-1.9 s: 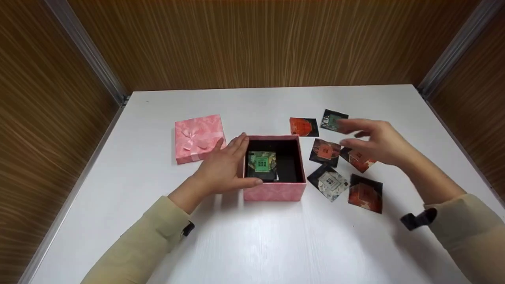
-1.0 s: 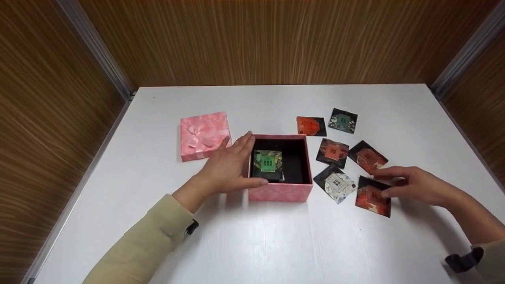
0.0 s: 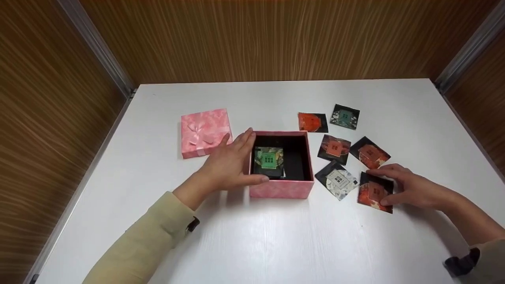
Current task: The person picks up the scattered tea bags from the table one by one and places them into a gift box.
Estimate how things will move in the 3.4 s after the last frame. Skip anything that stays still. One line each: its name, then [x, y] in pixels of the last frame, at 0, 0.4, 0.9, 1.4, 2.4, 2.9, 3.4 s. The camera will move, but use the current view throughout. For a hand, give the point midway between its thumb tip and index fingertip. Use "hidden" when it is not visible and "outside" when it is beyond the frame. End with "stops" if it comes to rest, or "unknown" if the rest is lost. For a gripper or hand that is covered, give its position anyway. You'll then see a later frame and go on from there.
red and black tea bag: [376, 192] [376, 192] [377, 193] [379, 192] [382, 177] [358, 157] [336, 142]
right hand: [378, 185] [379, 186] [382, 187] [384, 183] [390, 157] [366, 147] [349, 133]

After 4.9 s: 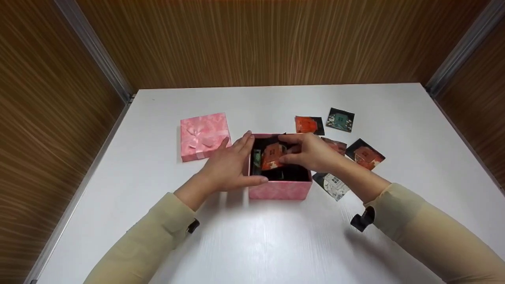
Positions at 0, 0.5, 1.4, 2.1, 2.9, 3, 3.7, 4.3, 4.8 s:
red and black tea bag: [274, 154] [268, 157] [265, 161] stops
right hand: [282, 147] [275, 148] [270, 154] [271, 152] [300, 125] [315, 117] [367, 137] [369, 145] [366, 145]

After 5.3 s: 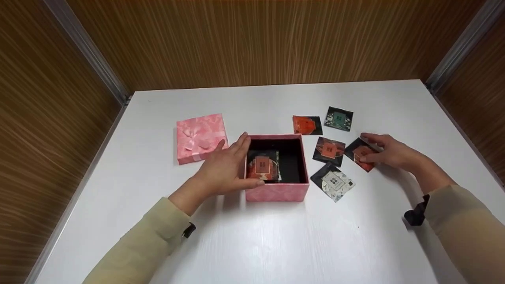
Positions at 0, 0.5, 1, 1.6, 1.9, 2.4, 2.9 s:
red and black tea bag: [363, 155] [363, 154] [364, 151] [366, 149] [367, 149] [374, 147] [369, 122]
right hand: [363, 144] [362, 146] [365, 144] [370, 140] [371, 138] [381, 135] [376, 114]

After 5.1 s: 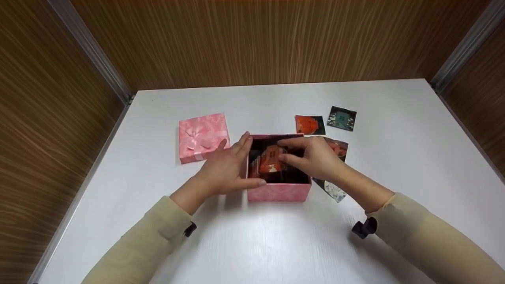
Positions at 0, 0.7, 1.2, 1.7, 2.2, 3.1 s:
red and black tea bag: [272, 157] [266, 161] stops
right hand: [283, 150] [272, 155] [272, 159] [273, 162] [273, 162] [318, 114]

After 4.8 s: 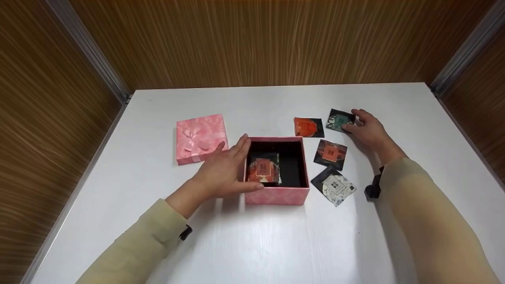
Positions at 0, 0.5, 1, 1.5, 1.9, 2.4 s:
dark green floral tea bag: [341, 121] [340, 121] [343, 123] [344, 126] [351, 125] [359, 111]
right hand: [351, 116] [349, 116] [348, 121] [354, 119] [365, 119] [374, 105]

